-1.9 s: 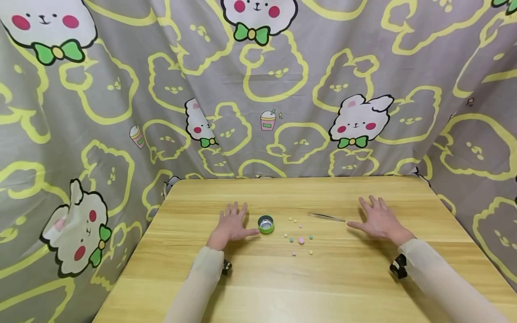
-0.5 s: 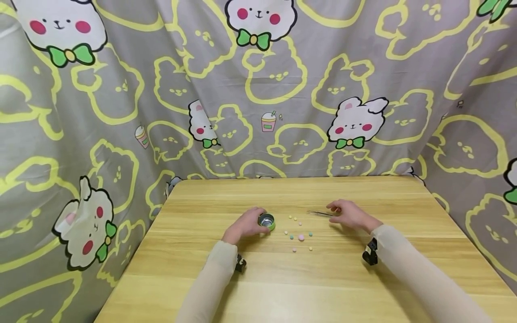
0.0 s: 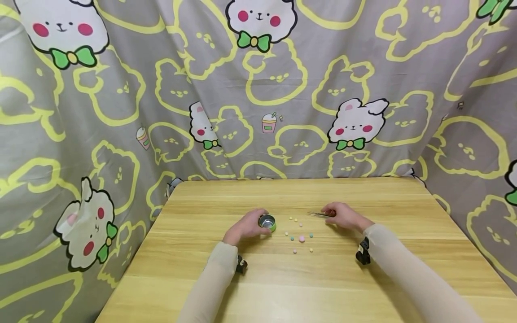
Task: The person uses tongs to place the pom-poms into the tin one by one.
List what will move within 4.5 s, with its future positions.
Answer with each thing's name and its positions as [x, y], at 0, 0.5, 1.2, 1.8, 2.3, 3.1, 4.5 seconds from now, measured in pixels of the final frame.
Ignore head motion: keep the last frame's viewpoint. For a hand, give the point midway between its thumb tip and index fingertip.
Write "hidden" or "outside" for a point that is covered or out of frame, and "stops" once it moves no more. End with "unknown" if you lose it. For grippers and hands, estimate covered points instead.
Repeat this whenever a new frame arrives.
metal tweezers: [326, 215] [324, 215] [323, 214] [328, 212] [333, 220] [326, 229] [323, 224]
right hand: [325, 218] [323, 217] [324, 216] [327, 215] [331, 221] [327, 232] [323, 226]

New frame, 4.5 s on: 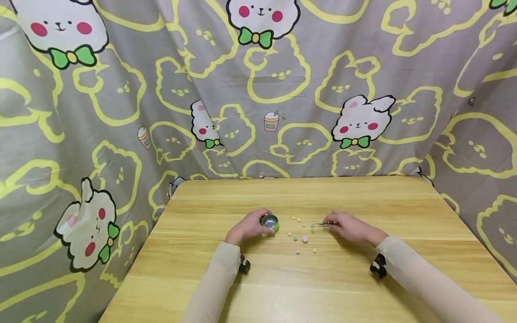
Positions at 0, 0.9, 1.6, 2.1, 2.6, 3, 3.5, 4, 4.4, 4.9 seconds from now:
metal tweezers: [327, 224] [315, 216] [301, 211] [293, 211] [286, 214] [286, 216] [286, 215] [284, 215] [284, 213] [298, 217]
teal pom-pom: [313, 227] [299, 217] [287, 213] [278, 215] [272, 218] [272, 220] [271, 220] [270, 221] hidden hidden
right hand: [327, 227] [314, 217] [302, 214] [294, 214] [288, 216] [287, 218] [287, 217] [285, 217] [285, 216] [297, 220]

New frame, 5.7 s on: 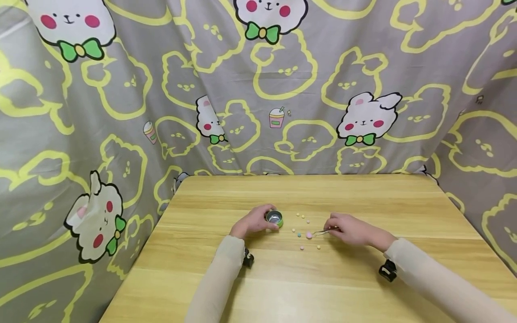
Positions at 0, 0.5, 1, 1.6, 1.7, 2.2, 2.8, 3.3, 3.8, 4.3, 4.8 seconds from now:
metal tweezers: [326, 231] [331, 239] [331, 241] [331, 241] [331, 241] [331, 232] [327, 223] [321, 217] [317, 213] [314, 211] [308, 208]
yellow pom-pom: [318, 247] [318, 247] [318, 247] [320, 246] [320, 246] [319, 238] [314, 227] [307, 221] [303, 216] [300, 214] [295, 212]
right hand: [328, 234] [333, 242] [332, 245] [333, 245] [333, 244] [333, 235] [327, 225] [322, 220] [318, 215] [313, 214] [308, 211]

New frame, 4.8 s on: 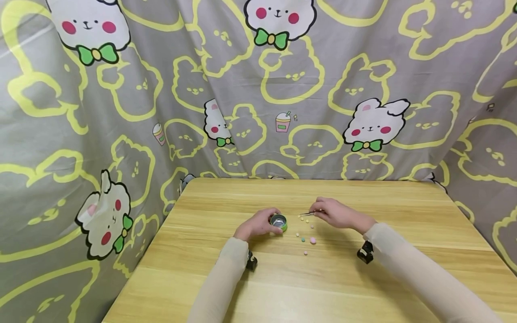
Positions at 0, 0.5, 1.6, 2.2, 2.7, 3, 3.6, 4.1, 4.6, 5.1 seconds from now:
metal tweezers: [313, 213] [309, 209] [293, 210] [291, 215] [302, 217] [311, 222] [324, 231] [325, 234] [318, 248] [317, 245]
yellow pom-pom: [300, 215] [295, 213] [280, 214] hidden hidden hidden hidden hidden hidden hidden
right hand: [312, 215] [308, 212] [294, 213] [293, 217] [303, 220] [311, 225] [326, 234] [328, 238] [321, 251] [318, 247]

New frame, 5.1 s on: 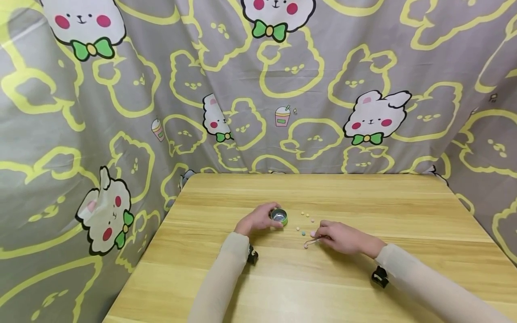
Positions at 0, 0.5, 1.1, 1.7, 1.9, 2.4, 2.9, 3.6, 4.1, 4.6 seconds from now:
metal tweezers: [317, 240] [317, 240] [317, 237] [318, 240] [318, 240] [320, 233] [322, 217] [319, 209] [317, 207] [313, 205]
small pink pom-pom: [306, 246] [306, 246] [306, 246] [306, 246] [307, 246] [308, 239] [310, 221] [306, 212] [305, 210] [300, 208]
right hand: [318, 242] [317, 244] [318, 239] [320, 243] [318, 243] [322, 236] [323, 220] [321, 211] [319, 210] [314, 208]

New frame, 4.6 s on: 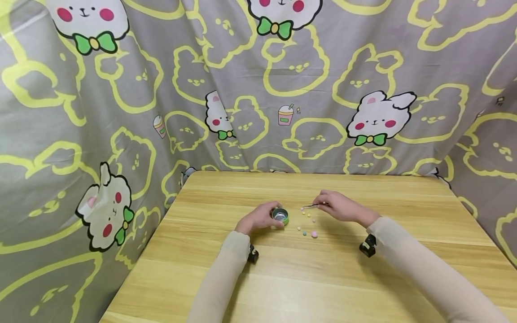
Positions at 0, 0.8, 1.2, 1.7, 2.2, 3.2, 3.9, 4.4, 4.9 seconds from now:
metal tweezers: [315, 205] [301, 204] [295, 204] [293, 207] [291, 208] [314, 213] [328, 229] stops
small pink pom-pom: [302, 208] [288, 208] [282, 208] [280, 211] [280, 213] hidden hidden hidden hidden
right hand: [316, 208] [302, 206] [297, 207] [295, 209] [292, 210] [314, 216] [331, 232] stops

